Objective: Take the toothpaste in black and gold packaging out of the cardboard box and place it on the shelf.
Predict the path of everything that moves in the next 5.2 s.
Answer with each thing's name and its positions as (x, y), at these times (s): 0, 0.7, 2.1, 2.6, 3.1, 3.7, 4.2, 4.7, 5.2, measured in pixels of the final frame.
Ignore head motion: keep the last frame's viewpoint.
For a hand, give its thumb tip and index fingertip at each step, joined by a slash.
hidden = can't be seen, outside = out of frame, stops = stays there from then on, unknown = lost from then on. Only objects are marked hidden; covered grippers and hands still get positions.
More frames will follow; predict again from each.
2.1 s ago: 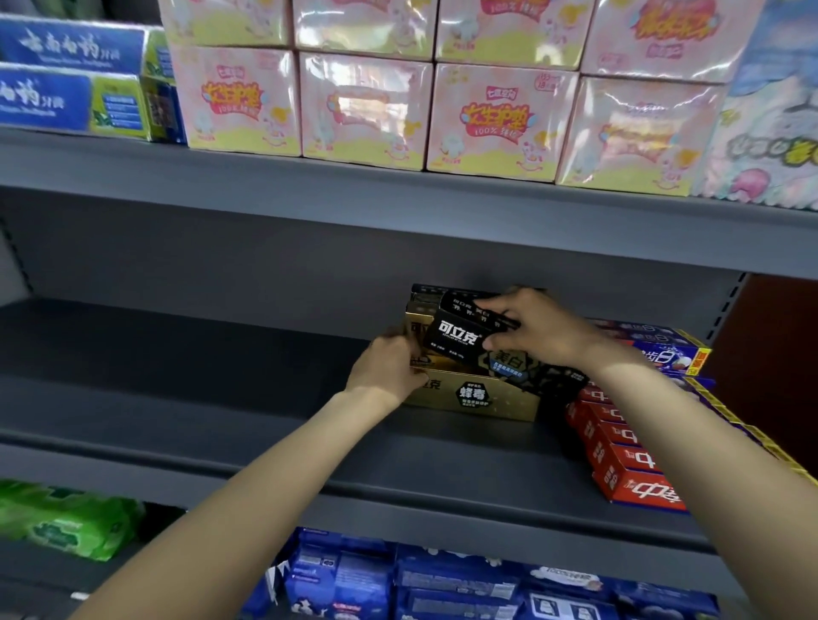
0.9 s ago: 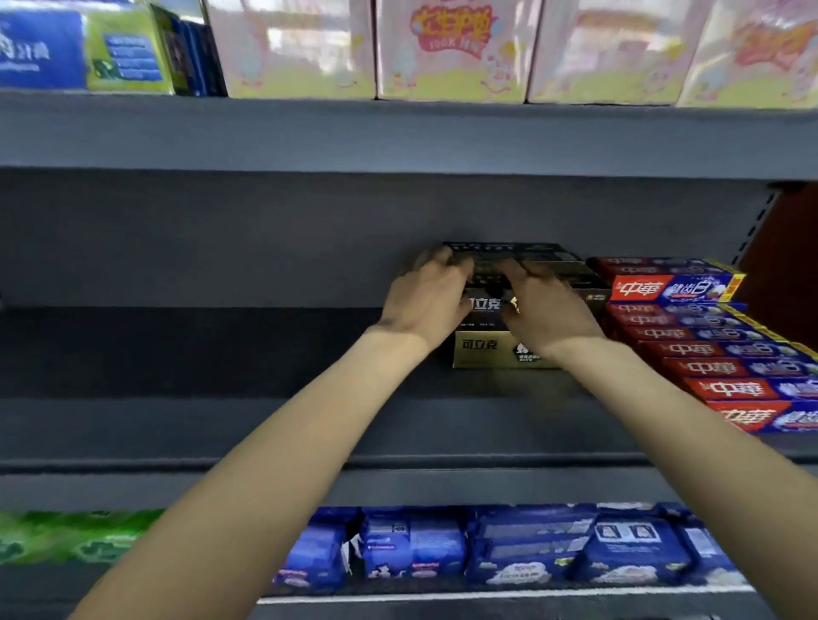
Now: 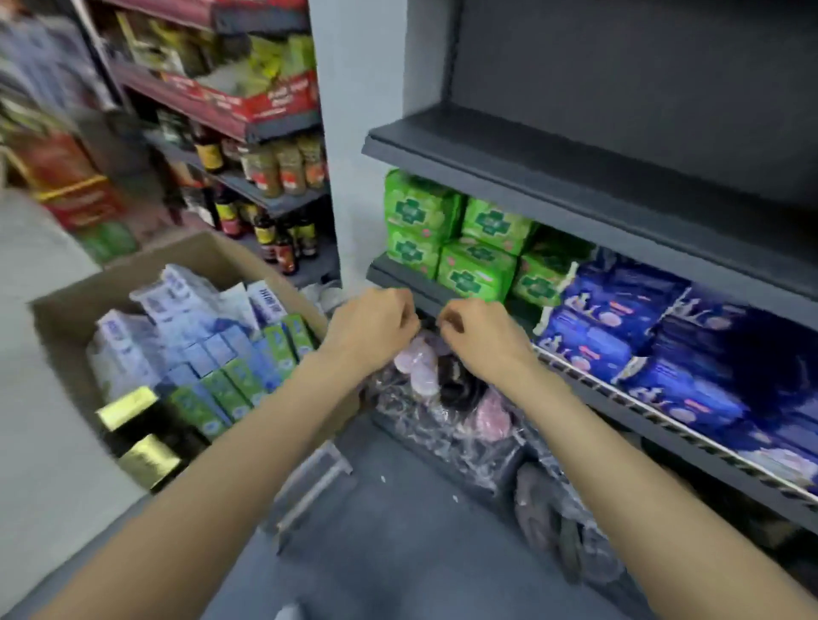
gold toothpaste box: (133, 419) (133, 419) (122, 368) (305, 213) (743, 248) outside outside outside outside
gold toothpaste box: (156, 460) (156, 460) (197, 388) (429, 263) outside outside outside outside outside
left hand: (411, 312)/(404, 317) (148, 420)/(152, 400) (122, 320)/(128, 299) (275, 132)/(271, 132) outside outside outside outside outside
right hand: (444, 318)/(439, 322) (153, 410)/(167, 393) (184, 346)/(198, 335) (456, 208)/(480, 225) outside outside outside outside outside

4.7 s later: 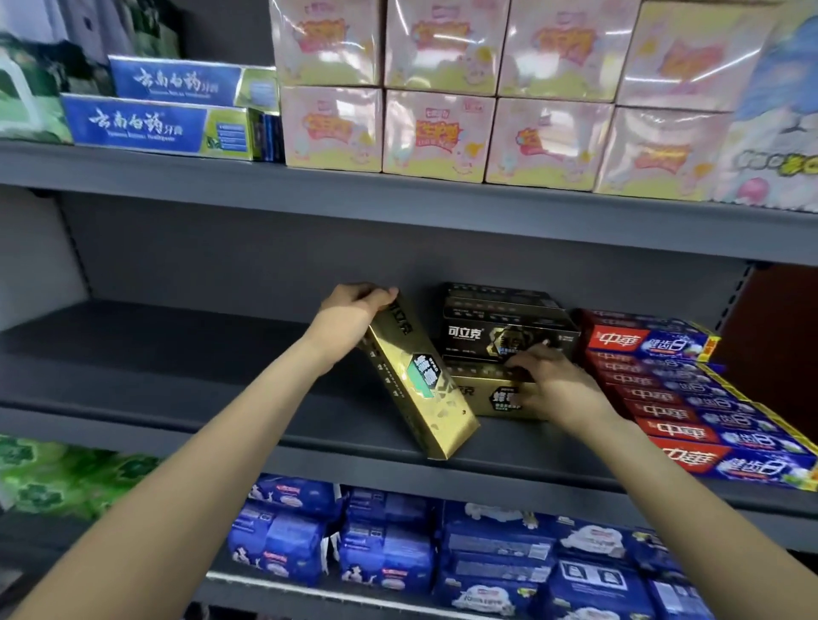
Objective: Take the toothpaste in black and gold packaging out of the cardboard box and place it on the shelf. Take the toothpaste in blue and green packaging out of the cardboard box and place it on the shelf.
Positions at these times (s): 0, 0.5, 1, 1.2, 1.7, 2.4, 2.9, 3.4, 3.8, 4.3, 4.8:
gold toothpaste box: (419, 377) (474, 351) (505, 344) (500, 350) (488, 349) stops
left hand: (393, 284)/(400, 291) (423, 277)/(427, 287) (454, 317)/(447, 307) (453, 339)/(443, 317) (388, 364)/(392, 348) outside outside outside outside outside outside
right hand: (508, 394)/(502, 353) (501, 343)/(495, 342) (531, 352)/(527, 317) (528, 359)/(524, 318) (441, 358)/(435, 336) outside outside outside outside outside outside

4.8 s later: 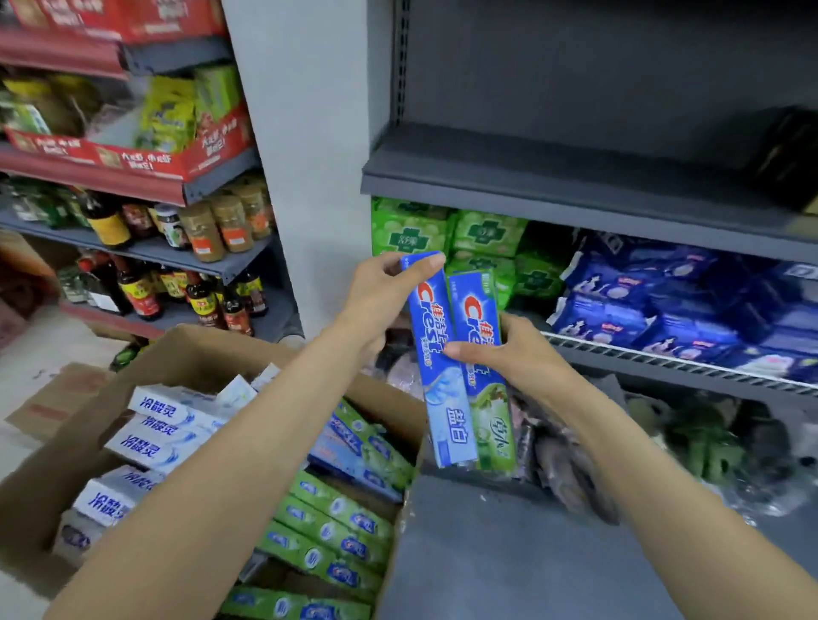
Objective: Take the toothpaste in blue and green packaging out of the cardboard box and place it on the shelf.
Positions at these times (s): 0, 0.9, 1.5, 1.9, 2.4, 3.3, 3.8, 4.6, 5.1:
blue Crest toothpaste box: (440, 360) (731, 156) (727, 129) (727, 134) (711, 147) (702, 148) stops
blue and green Crest toothpaste box: (483, 371) (791, 182) (802, 152) outside (774, 147) (702, 129) (684, 140) (712, 133) (715, 134)
left hand: (441, 258)/(433, 272) (710, 142)/(686, 134) (706, 123)/(688, 117) (706, 126)/(680, 113) (669, 134)/(666, 128) (677, 120)/(667, 107) (665, 117)/(666, 97) (688, 114)/(687, 104) (598, 209)/(599, 213)
right hand: (444, 347)/(448, 334) (791, 134)/(814, 124) outside/(817, 76) outside (790, 72)/(787, 66) (706, 107)/(690, 88) (696, 121)/(683, 97) (713, 132)/(703, 115) (629, 210)/(613, 213)

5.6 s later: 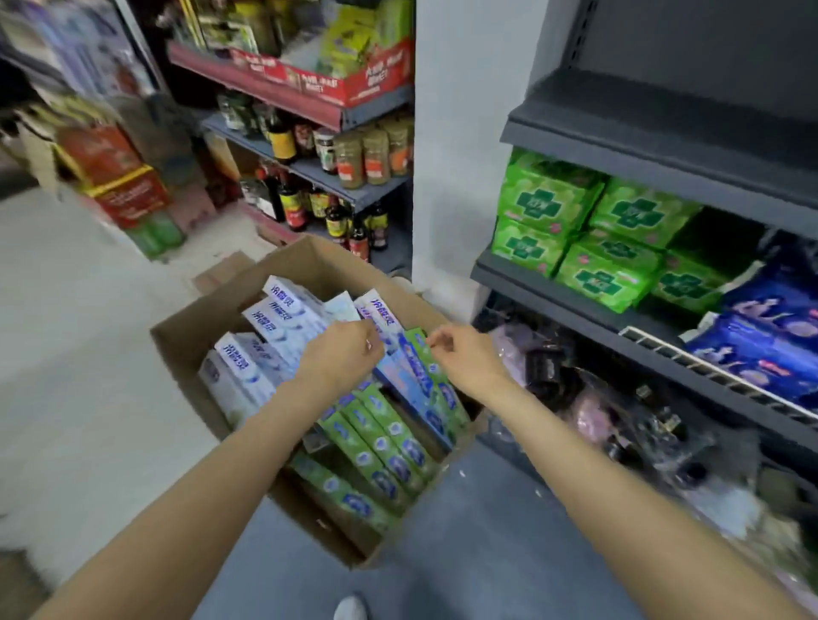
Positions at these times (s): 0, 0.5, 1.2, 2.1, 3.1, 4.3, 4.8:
blue Crest toothpaste box: hidden hidden (362, 409) (579, 300) outside outside outside
blue and green Crest toothpaste box: hidden (368, 425) (389, 413) (647, 326) outside outside outside
left hand: (372, 337)/(366, 351) (338, 424)/(343, 371) (340, 391)/(352, 373) (614, 183)/(612, 196) outside outside outside
right hand: (438, 345)/(425, 344) (353, 422)/(371, 380) (393, 386)/(405, 373) (697, 212)/(648, 227) outside outside outside

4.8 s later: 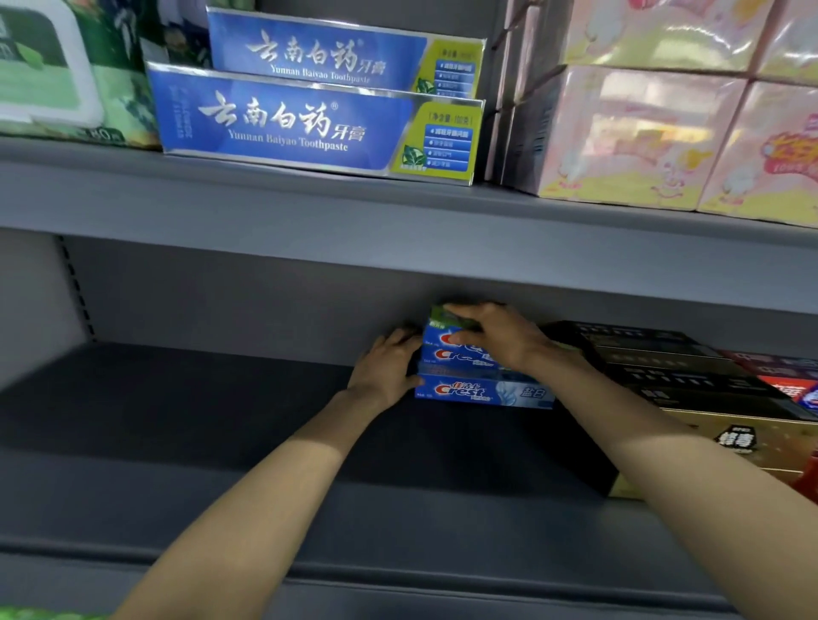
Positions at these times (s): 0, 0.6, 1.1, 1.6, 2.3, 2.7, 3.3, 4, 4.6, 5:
blue Crest toothpaste box: (483, 390) (454, 389) (454, 389) (454, 389) (454, 389) (454, 389) (454, 389) (454, 389) hidden hidden
blue and green Crest toothpaste box: (486, 345) (484, 358) (481, 361) (476, 373) stops
blue Crest toothpaste box: outside outside outside outside outside outside outside outside (388, 474) (446, 399)
blue and green Crest toothpaste box: hidden hidden hidden hidden hidden outside outside outside (496, 498) (512, 409)
left hand: (422, 376)/(426, 331) (420, 378)/(417, 332) (424, 380)/(419, 331) (360, 428)/(370, 415) unknown
right hand: (448, 336)/(442, 300) (447, 355)/(436, 325) (443, 363)/(433, 326) (406, 412)/(384, 401) outside outside outside outside (481, 449)/(464, 446) (491, 381)/(492, 369)

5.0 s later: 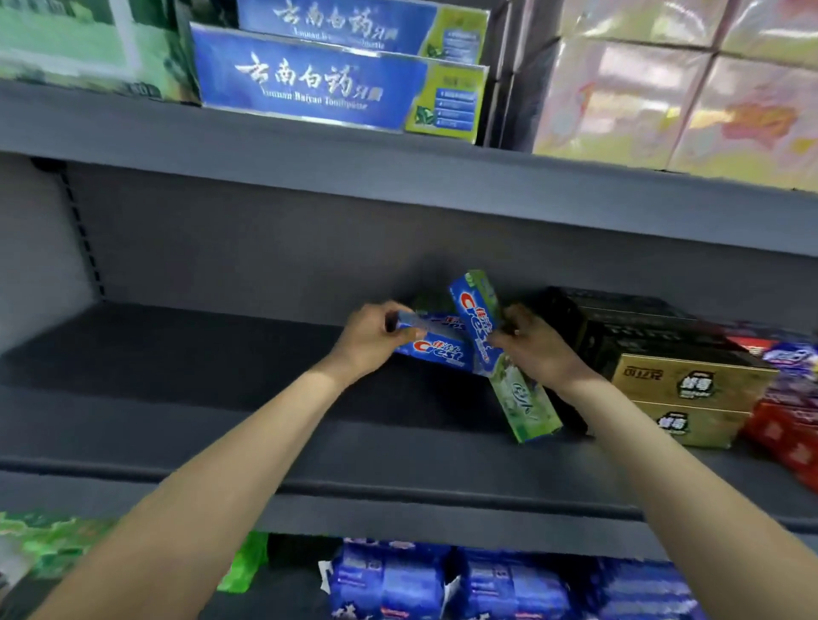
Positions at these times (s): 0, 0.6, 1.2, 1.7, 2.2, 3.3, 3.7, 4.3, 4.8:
blue Crest toothpaste box: (445, 348) (466, 360) (459, 359) stops
blue and green Crest toothpaste box: (504, 357) (480, 321) (469, 327) (475, 333) stops
left hand: (421, 332)/(419, 323) (429, 347)/(405, 335) (414, 300)/(414, 304) (415, 316)/(404, 299) (406, 393)/(399, 386) outside outside unknown
right hand: (485, 333)/(486, 323) (470, 313)/(465, 273) (480, 336)/(450, 288) (468, 337)/(459, 306) (446, 402)/(419, 394) outside outside outside outside

